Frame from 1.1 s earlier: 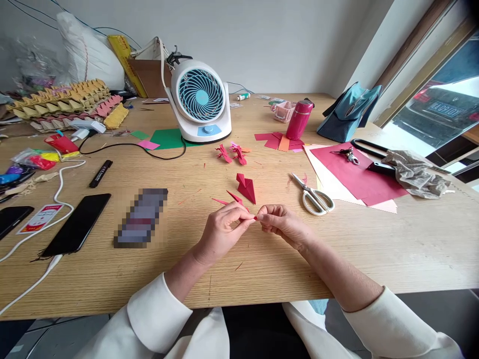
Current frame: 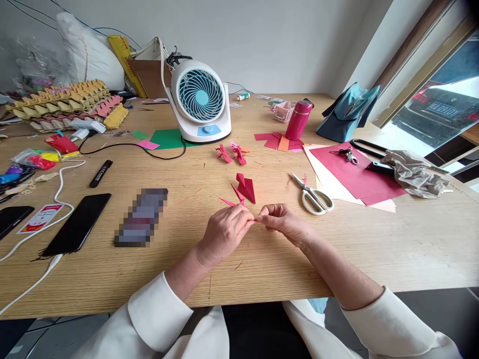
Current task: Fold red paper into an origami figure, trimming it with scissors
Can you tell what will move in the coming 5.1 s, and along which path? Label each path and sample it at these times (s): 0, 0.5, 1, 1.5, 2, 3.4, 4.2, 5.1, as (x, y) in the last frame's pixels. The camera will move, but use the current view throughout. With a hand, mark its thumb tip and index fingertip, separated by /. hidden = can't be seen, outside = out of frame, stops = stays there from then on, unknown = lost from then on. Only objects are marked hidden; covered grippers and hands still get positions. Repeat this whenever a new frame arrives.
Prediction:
red origami figure with thin pointed limbs: (242, 206) (239, 205) (236, 211) (251, 219) (244, 219) (249, 218) (253, 214) (248, 226)
left hand: (252, 218)/(250, 223) (250, 218)/(247, 222) (253, 219)/(248, 222) (251, 217)/(250, 222) (253, 212)/(251, 217) (252, 217)/(248, 220) (225, 194)/(245, 198) (255, 223)/(249, 212)
right hand: (256, 220)/(261, 222) (257, 218)/(255, 222) (258, 219)/(256, 223) (261, 217)/(258, 221) (250, 221)/(252, 223) (256, 211)/(261, 216) (256, 216)/(259, 219) (264, 206)/(256, 205)

